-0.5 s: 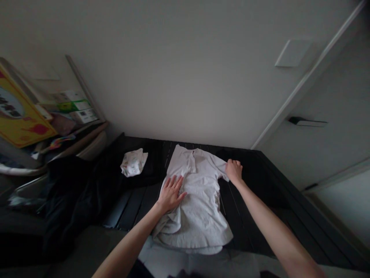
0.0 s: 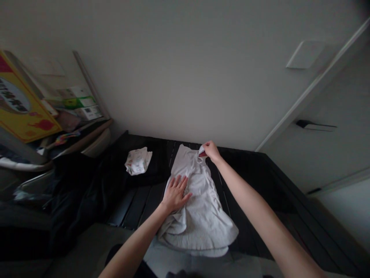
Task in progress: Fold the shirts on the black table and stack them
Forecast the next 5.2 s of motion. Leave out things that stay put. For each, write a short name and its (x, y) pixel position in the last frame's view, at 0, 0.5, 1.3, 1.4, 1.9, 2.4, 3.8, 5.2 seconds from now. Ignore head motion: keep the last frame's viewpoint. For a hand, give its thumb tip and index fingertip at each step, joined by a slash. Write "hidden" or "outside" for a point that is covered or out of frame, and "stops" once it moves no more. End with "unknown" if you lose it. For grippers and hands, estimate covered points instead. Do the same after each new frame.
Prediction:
plain white shirt: (195, 202) (192, 199) (191, 202) (191, 201) (192, 209) (196, 199) (201, 191) (270, 183)
left hand: (191, 195)/(189, 179) (189, 191)/(186, 179) (170, 248)/(178, 218) (161, 244)/(176, 220) (158, 249)/(179, 251) (173, 178)/(183, 175) (192, 186)/(189, 174) (147, 169)/(146, 166)
right hand: (204, 146)/(205, 145) (203, 186)/(203, 182) (198, 254)/(192, 233) (208, 260)/(196, 230) (222, 261)/(210, 261) (218, 187)/(211, 183) (210, 175)/(205, 168) (236, 177)/(235, 171)

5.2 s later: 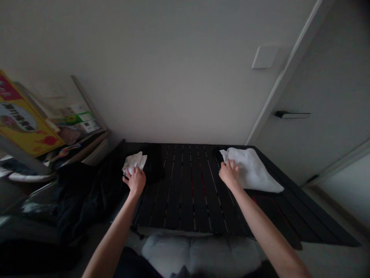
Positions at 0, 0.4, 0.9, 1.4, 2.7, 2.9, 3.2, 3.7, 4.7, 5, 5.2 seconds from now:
small white patterned shirt: (134, 163) (141, 163) (180, 183) (188, 182) (173, 172) (176, 172) (181, 171) (189, 173) (189, 164) (189, 169) (189, 177)
left hand: (142, 171)/(141, 168) (152, 161)/(151, 155) (171, 164)/(172, 157) (185, 180)/(180, 164) (160, 162)/(164, 163) (163, 168)/(168, 164) (151, 172)/(159, 187) (182, 169)/(173, 159) (183, 177)/(182, 169) (176, 186)/(177, 177) (171, 195)/(173, 185)
right hand: (223, 169)/(223, 164) (207, 172)/(206, 164) (193, 182)/(187, 177) (199, 167)/(197, 168) (194, 176)/(196, 174) (184, 192)/(183, 185) (192, 160)/(185, 156) (198, 163)/(191, 164) (194, 180)/(190, 170) (202, 184)/(197, 181) (215, 186)/(212, 179)

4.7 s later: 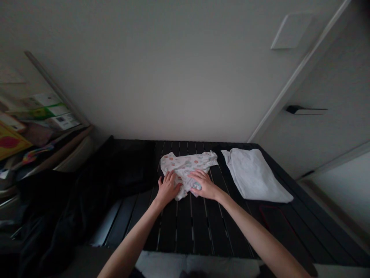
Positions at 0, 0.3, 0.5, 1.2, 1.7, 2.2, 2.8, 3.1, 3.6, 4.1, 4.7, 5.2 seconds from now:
small white patterned shirt: (187, 170) (187, 176) (187, 187) (197, 206) (196, 203) (196, 177) (197, 177) (196, 178) (202, 178) (202, 178) (194, 186) (193, 188)
left hand: (179, 185)/(178, 175) (172, 195)/(173, 184) (166, 207)/(168, 194) (167, 175)/(169, 173) (168, 170)/(169, 167) (161, 151)/(158, 145) (165, 158)/(162, 152) (164, 158)/(164, 157) (181, 148)/(177, 143) (197, 188)/(195, 176) (217, 217)/(217, 202) (216, 220)/(220, 215)
right hand: (192, 189)/(188, 177) (202, 194)/(196, 191) (218, 200)/(215, 190) (226, 190)/(225, 188) (210, 164)/(209, 163) (218, 151)/(218, 146) (177, 194)/(179, 192) (177, 198)/(177, 199) (190, 198)/(189, 201) (208, 199)/(212, 192) (215, 174)/(216, 168) (214, 165)/(214, 165)

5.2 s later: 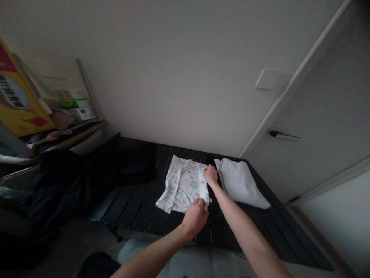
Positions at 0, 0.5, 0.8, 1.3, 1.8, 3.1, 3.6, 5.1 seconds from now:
small white patterned shirt: (186, 185) (180, 185) (178, 184) (179, 186) (182, 187) (205, 170) (235, 181) (238, 179)
left hand: (202, 211)/(206, 208) (170, 207)/(173, 196) (155, 204)/(167, 198) (158, 214)/(164, 209) (169, 185)/(171, 184) (199, 170)/(196, 170) (219, 175)/(218, 169) (150, 179)/(150, 172)
right hand: (207, 169)/(207, 169) (186, 164)/(184, 161) (191, 197)/(183, 192) (193, 213)/(186, 212) (196, 185)/(191, 186) (211, 164)/(213, 163) (243, 169)/(245, 165) (196, 190)/(199, 183)

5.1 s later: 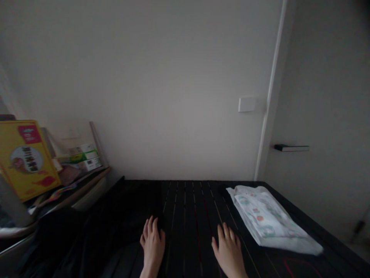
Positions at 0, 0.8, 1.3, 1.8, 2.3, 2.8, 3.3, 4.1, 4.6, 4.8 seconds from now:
black Sunday Funday shirt: hidden (162, 210) (198, 245) (203, 234) (205, 255) (203, 228) (200, 255) (194, 224) (199, 230) (197, 230)
left hand: (157, 230)/(157, 219) (170, 219)/(172, 222) (186, 235)/(181, 219) (174, 230)/(177, 227) (197, 211)/(199, 208) (165, 204)/(167, 198) (158, 215)/(159, 211) (172, 237)/(170, 226) (162, 258)/(168, 245) (162, 247)/(164, 234)
right hand: (216, 238)/(218, 227) (217, 237)/(220, 228) (216, 232)/(211, 225) (213, 210)/(211, 204) (209, 214)/(206, 213) (233, 199)/(226, 196) (236, 206)/(238, 202) (214, 233)/(221, 225) (246, 252)/(244, 244) (222, 248)/(219, 237)

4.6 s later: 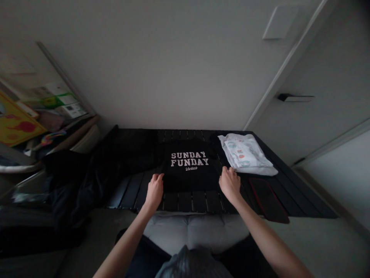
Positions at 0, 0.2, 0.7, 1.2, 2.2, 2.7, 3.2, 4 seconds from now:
black Sunday Funday shirt: (190, 164) (189, 165) (189, 165) (193, 163) (190, 167) (188, 167) (180, 165) (180, 171)
left hand: (160, 182)/(164, 174) (160, 175)/(161, 168) (160, 153)/(156, 145) (175, 137)/(170, 129) (187, 165)/(185, 156) (220, 193)/(212, 180) (189, 181)/(190, 182) (168, 204)/(172, 190)
right hand: (223, 175)/(223, 171) (207, 174)/(206, 168) (158, 195)/(161, 186) (180, 181)/(179, 176) (208, 153)/(214, 152) (208, 154)/(211, 154) (192, 139)/(193, 139) (191, 206)/(185, 189)

